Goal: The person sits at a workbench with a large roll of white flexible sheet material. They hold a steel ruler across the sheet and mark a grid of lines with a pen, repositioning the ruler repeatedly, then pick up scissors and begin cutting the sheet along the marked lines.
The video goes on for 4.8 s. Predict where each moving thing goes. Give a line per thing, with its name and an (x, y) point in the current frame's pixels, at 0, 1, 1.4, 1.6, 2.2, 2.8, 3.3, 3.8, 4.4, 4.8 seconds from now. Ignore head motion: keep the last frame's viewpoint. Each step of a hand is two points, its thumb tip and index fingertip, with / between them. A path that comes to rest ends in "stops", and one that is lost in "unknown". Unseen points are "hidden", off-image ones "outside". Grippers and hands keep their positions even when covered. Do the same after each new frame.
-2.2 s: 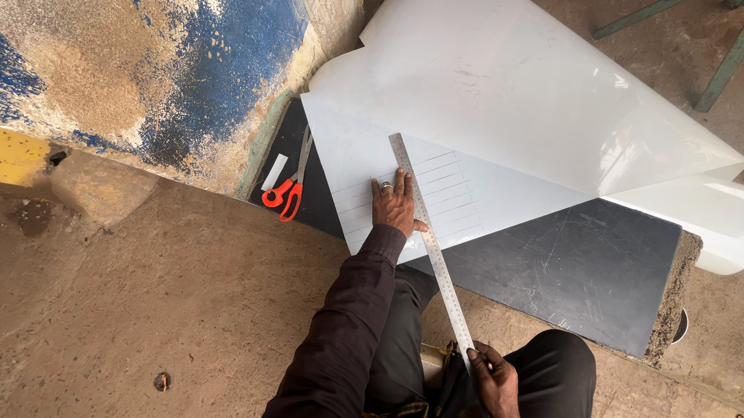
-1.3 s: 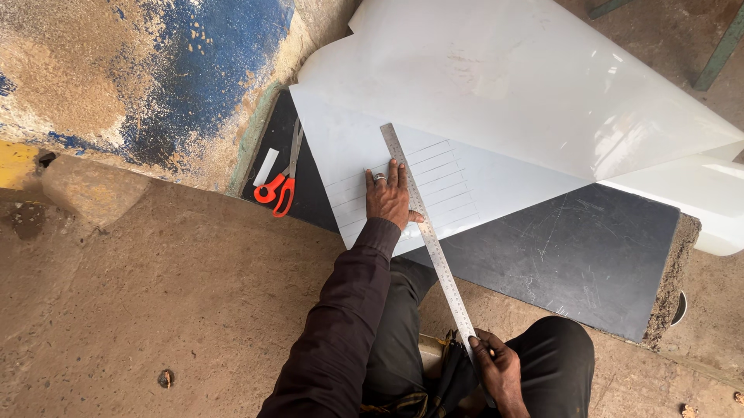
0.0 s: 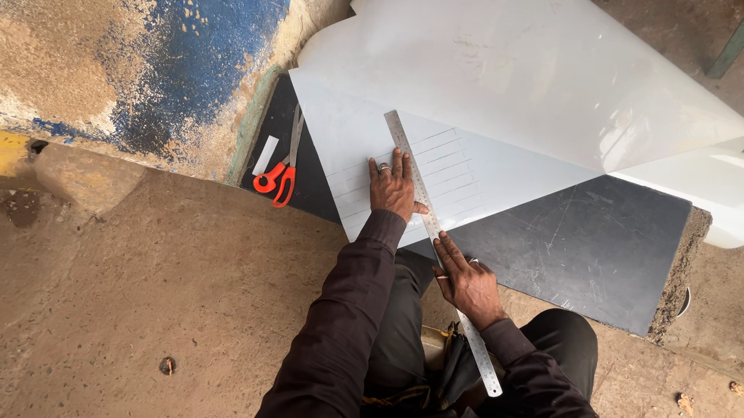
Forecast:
short pencil: (444, 276) (444, 279) (444, 280) (444, 281) (444, 280) (444, 280) (444, 280) (466, 266) (475, 293) (468, 256)
right hand: (436, 269)/(437, 241) (440, 267)/(437, 243) (441, 266)/(437, 242) (441, 266)/(436, 242) (441, 266)/(436, 242) (440, 267)/(436, 243) (440, 266)/(435, 243) (464, 274)/(456, 259) (481, 287)/(468, 281) (477, 255)/(467, 256)

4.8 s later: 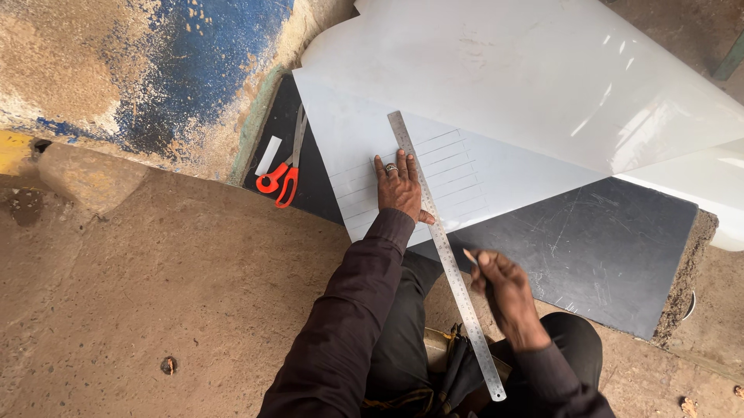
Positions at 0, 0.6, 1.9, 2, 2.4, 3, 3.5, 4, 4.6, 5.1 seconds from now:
long steel ruler: (446, 255) (443, 250) (443, 248) (444, 249) (443, 247) (447, 256) (467, 251) (497, 252) (394, 147) (418, 153)
short pencil: (472, 258) (435, 181) (415, 136) (415, 137) (437, 193) (470, 276) (510, 333) (533, 332) (492, 271) (455, 215)
left hand: (434, 228)/(406, 154) (433, 226)/(405, 152) (432, 225)/(405, 152) (433, 224)/(405, 152) (432, 224)/(406, 152) (434, 227)/(406, 155) (430, 236)/(414, 155) (419, 210)/(404, 158) (416, 209)/(373, 158) (345, 224)/(348, 235)
right hand: (481, 257)/(471, 258) (435, 182)/(436, 177) (415, 132)/(414, 129) (415, 133)/(414, 130) (443, 204)/(442, 204) (471, 278)/(470, 273) (503, 337)/(501, 333) (526, 334)/(520, 331) (433, 212)/(435, 213) (442, 210)/(452, 202)

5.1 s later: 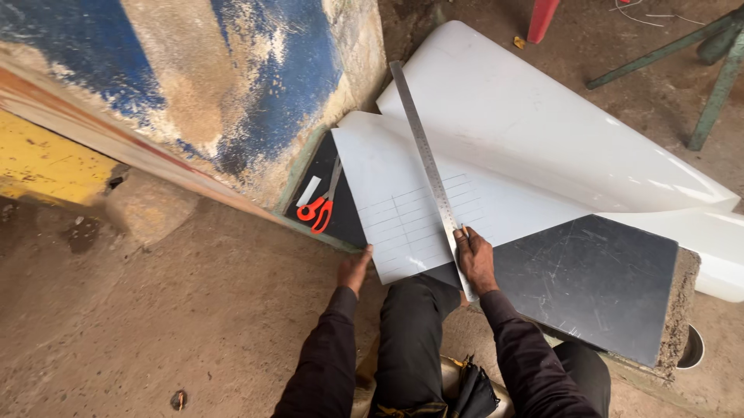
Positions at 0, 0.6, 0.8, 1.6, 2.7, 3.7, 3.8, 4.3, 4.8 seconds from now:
long steel ruler: (435, 182) (466, 258) (457, 289) (463, 278) (466, 269) stops
large white rolled plastic sheet: (511, 151) (491, 169) (492, 164) (494, 159) stops
short pencil: (465, 232) (482, 315) (487, 342) (463, 279) (481, 319) (486, 326) (487, 326) (486, 327) (491, 321)
left hand: (373, 240)/(374, 253) (353, 267)/(350, 271) (358, 268)/(353, 271) (357, 266)/(324, 246) (457, 240)/(438, 185) stops
right hand: (454, 226)/(463, 224) (490, 322)/(490, 335) (479, 338)/(486, 338) (453, 273)/(454, 248) (474, 323)/(484, 281) (476, 326)/(488, 286) (477, 325)/(488, 285) (477, 327)/(486, 285) (479, 317)/(493, 282)

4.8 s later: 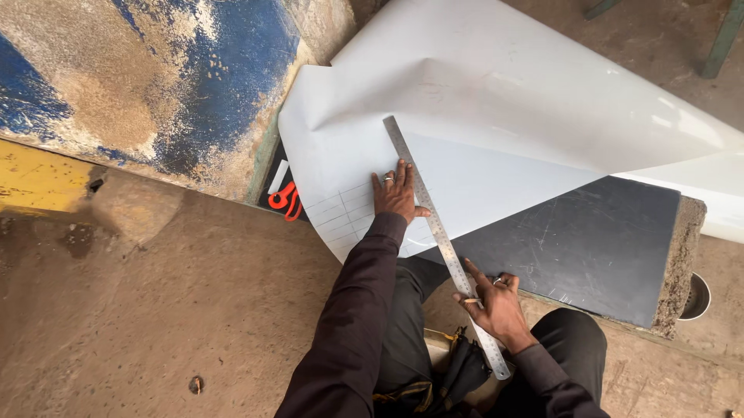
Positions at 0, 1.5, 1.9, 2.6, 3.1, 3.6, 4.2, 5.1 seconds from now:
short pencil: (470, 301) (470, 295) (470, 293) (471, 293) (473, 292) (482, 279) (488, 277) (475, 286)
right hand: (457, 297)/(471, 259) (456, 296)/(473, 283) (456, 296)/(473, 283) (457, 296)/(473, 280) (457, 296)/(474, 280) (465, 279)/(473, 267) (468, 281)/(474, 269) (462, 293)/(472, 282)

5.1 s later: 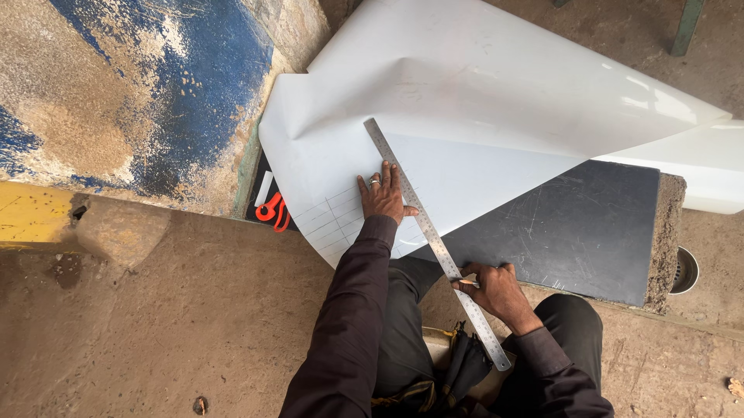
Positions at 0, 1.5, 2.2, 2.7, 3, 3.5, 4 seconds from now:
short pencil: (467, 281) (468, 280) (467, 279) (469, 277) (500, 269) (480, 259) (422, 183)
right hand: (455, 289)/(465, 277) (462, 282)/(466, 276) (461, 281)/(465, 275) (461, 274)/(467, 267) (507, 264)/(493, 278) (484, 260)/(468, 266) (421, 185)/(419, 181)

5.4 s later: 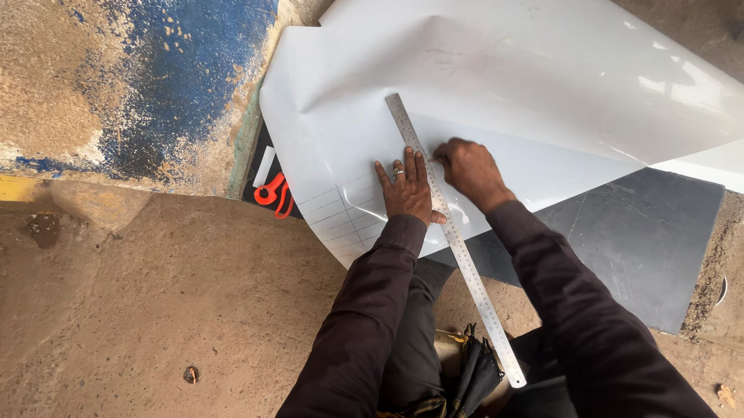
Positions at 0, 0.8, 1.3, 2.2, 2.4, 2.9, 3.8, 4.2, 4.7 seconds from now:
long steel ruler: (455, 239) (458, 247) (572, 275) (622, 378) (621, 361) (530, 303) (312, 209) (242, 178) (242, 186)
short pencil: (437, 159) (525, 328) hidden hidden outside hidden hidden outside (443, 322)
left hand: (447, 226)/(416, 153) (448, 227)/(417, 152) (438, 247)/(426, 167) (460, 315)/(453, 255) (484, 316)/(472, 271) (471, 409)/(480, 382) (229, 222)/(215, 197) (240, 227)/(222, 206) (304, 253)/(279, 238)
right hand: (438, 153)/(435, 152) (513, 328)/(522, 319) (586, 397)/(577, 391) outside outside outside/(454, 409) (511, 400)/(507, 389) outside/(530, 404) (446, 329)/(441, 318)

